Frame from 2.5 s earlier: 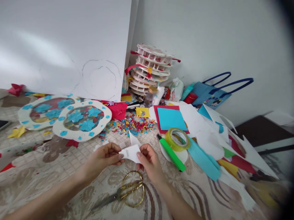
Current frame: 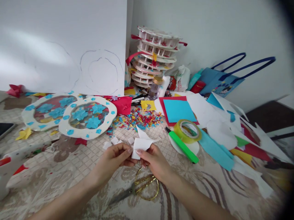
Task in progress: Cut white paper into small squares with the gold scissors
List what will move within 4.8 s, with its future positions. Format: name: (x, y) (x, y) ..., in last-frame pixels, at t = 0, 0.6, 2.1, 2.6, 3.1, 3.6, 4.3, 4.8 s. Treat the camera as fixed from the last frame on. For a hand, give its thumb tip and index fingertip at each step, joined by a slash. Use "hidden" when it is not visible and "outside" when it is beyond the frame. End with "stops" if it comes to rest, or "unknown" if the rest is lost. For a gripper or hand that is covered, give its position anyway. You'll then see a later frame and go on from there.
gold scissors: (138, 186) (138, 186) (138, 186) (138, 186) (138, 186) (134, 189) (142, 167) (139, 170)
white paper piece: (142, 146) (142, 146) (142, 145) (142, 146) (139, 146) (128, 131) (127, 131) (132, 136)
small white paper square: (136, 154) (136, 154) (136, 155) (136, 156) (135, 155) (125, 141) (125, 142) (128, 146)
left hand: (135, 150)/(134, 154) (135, 148)/(134, 154) (138, 154)/(134, 156) (137, 151)/(135, 156) (137, 156)/(133, 158) (125, 139)/(121, 142) (124, 140)/(123, 144) (128, 145)/(126, 148)
right hand: (137, 152)/(135, 144) (137, 151)/(136, 146) (138, 150)/(137, 149) (138, 151)/(137, 150) (142, 150)/(139, 155) (150, 190)/(141, 187) (134, 175)/(135, 171) (133, 179)/(132, 173)

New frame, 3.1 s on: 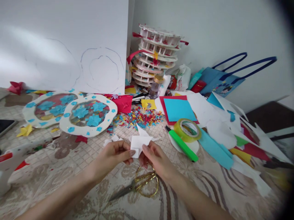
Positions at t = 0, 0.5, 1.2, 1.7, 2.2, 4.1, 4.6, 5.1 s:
gold scissors: (138, 183) (134, 187) (142, 165) (140, 168) (138, 168) hidden (139, 163) (139, 164)
white paper piece: (140, 144) (129, 128) (128, 129) (132, 133) stops
small white paper square: (135, 153) (126, 139) (126, 139) (129, 143) stops
left hand: (137, 153)/(134, 156) (125, 136)/(121, 139) (125, 137)/(123, 141) (129, 142)/(127, 145) (130, 142)/(127, 145) (129, 140)/(125, 143) (130, 141)/(127, 144) (131, 141)/(128, 147)
right hand: (142, 148)/(140, 152) (150, 187)/(141, 183) (134, 171)/(136, 168) (133, 175)/(133, 170) (132, 174)/(133, 175) unknown

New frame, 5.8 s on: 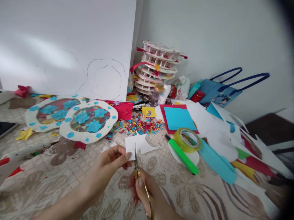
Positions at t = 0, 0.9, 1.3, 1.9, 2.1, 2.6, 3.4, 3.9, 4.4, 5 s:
gold scissors: hidden (138, 173) (139, 174) (141, 173) (142, 170) (142, 170) (159, 189) (158, 191) (155, 176) (153, 190)
white paper piece: (134, 144) (133, 146) (132, 147) (133, 150) (135, 154) (136, 155) (138, 166) (138, 167) (134, 159) (138, 160)
small white paper square: (131, 155) (131, 156) (131, 157) (133, 160) (136, 164) (136, 165) (133, 178) (134, 180) (130, 170) (133, 174)
left hand: (131, 153)/(129, 158) (132, 153)/(128, 159) (132, 154)/(128, 159) (134, 157)/(131, 161) (137, 161)/(134, 167) (138, 162)/(133, 168) (136, 176)/(128, 176) (137, 177)/(131, 177) (133, 169)/(127, 170) (137, 171)/(130, 172)

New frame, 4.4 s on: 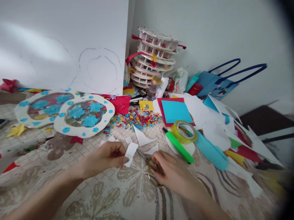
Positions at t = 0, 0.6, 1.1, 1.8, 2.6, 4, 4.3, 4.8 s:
gold scissors: (152, 166) (150, 179) (151, 178) (156, 170) (145, 175) (141, 177) (144, 181) (144, 180)
white paper piece: (131, 151) (135, 152) (138, 148) (134, 142) (137, 146) (136, 150) (137, 154) (132, 144)
small white paper square: (128, 161) (131, 165) (132, 155) (127, 148) (129, 152) (127, 156) (130, 158) (125, 147)
left hand: (130, 160)/(124, 162) (134, 162)/(128, 163) (135, 154)/(133, 158) (130, 148)/(126, 152) (132, 155)/(127, 157) (132, 156)/(127, 158) (134, 158)/(130, 158) (129, 146)/(124, 148)
right hand: (159, 169)/(155, 164) (133, 160)/(134, 159) (141, 154)/(142, 156) (165, 185)/(157, 176) (143, 197)/(144, 185) (137, 183)/(145, 189) (136, 186)/(143, 193) (154, 184)/(148, 175)

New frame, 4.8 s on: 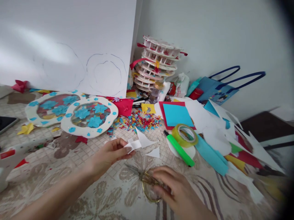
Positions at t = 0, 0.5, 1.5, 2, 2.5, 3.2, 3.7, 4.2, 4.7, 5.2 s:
gold scissors: (147, 179) (148, 180) (148, 180) (148, 180) (148, 180) (148, 180) (148, 180) (153, 179) (154, 180) (149, 182)
white paper piece: (136, 145) (141, 149) (136, 158) (137, 156) (137, 156) (137, 156) (136, 153) (128, 141) (136, 149) (140, 157)
small white paper square: (129, 148) (129, 149) (133, 162) (135, 157) (134, 157) (134, 158) (133, 155) (125, 143) (132, 151) (136, 159)
left hand: (133, 147)/(128, 149) (132, 151)/(131, 148) (138, 159)/(133, 161) (136, 152)/(134, 158) (135, 150)/(134, 157) (136, 156)/(135, 159) (136, 153)/(134, 156) (129, 142)/(126, 146) (134, 150)/(132, 153) (139, 158)/(136, 161)
right hand: (155, 184)/(150, 176) (144, 146)/(144, 147) (137, 157)/(134, 153) (137, 160)/(136, 154) (137, 160)/(136, 153) (136, 161)/(135, 154) (146, 162)/(145, 157) (163, 191)/(155, 181) (146, 198)/(150, 187) (140, 194)/(143, 187)

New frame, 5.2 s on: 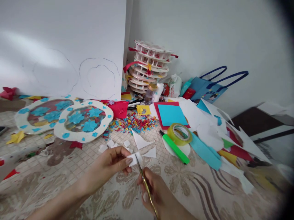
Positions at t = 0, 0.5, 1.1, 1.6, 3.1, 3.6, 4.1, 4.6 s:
gold scissors: (145, 182) (145, 184) (155, 179) (149, 188) stops
white paper piece: (136, 158) (136, 159) (130, 159) (129, 152) hidden hidden hidden hidden
small white paper square: (131, 160) (131, 161) (130, 160) (119, 152) (128, 154) (127, 153) (128, 159) (131, 156)
white paper triangle: (151, 153) (151, 153) (151, 153) hidden (159, 159) (132, 156) (130, 159) (129, 151)
left hand: (134, 160)/(132, 162) (135, 159)/(132, 163) (131, 157)/(129, 160) (121, 150)/(116, 152) (129, 154)/(125, 156) (133, 158)/(129, 154) (134, 162)/(129, 162) (131, 152)/(128, 157)
right hand: (137, 195)/(140, 188) (135, 194)/(141, 192) (147, 182)/(151, 192) (142, 171)/(141, 163) (157, 152)/(161, 157) (134, 150)/(137, 155) (132, 155)/(135, 157) (133, 160)/(133, 154)

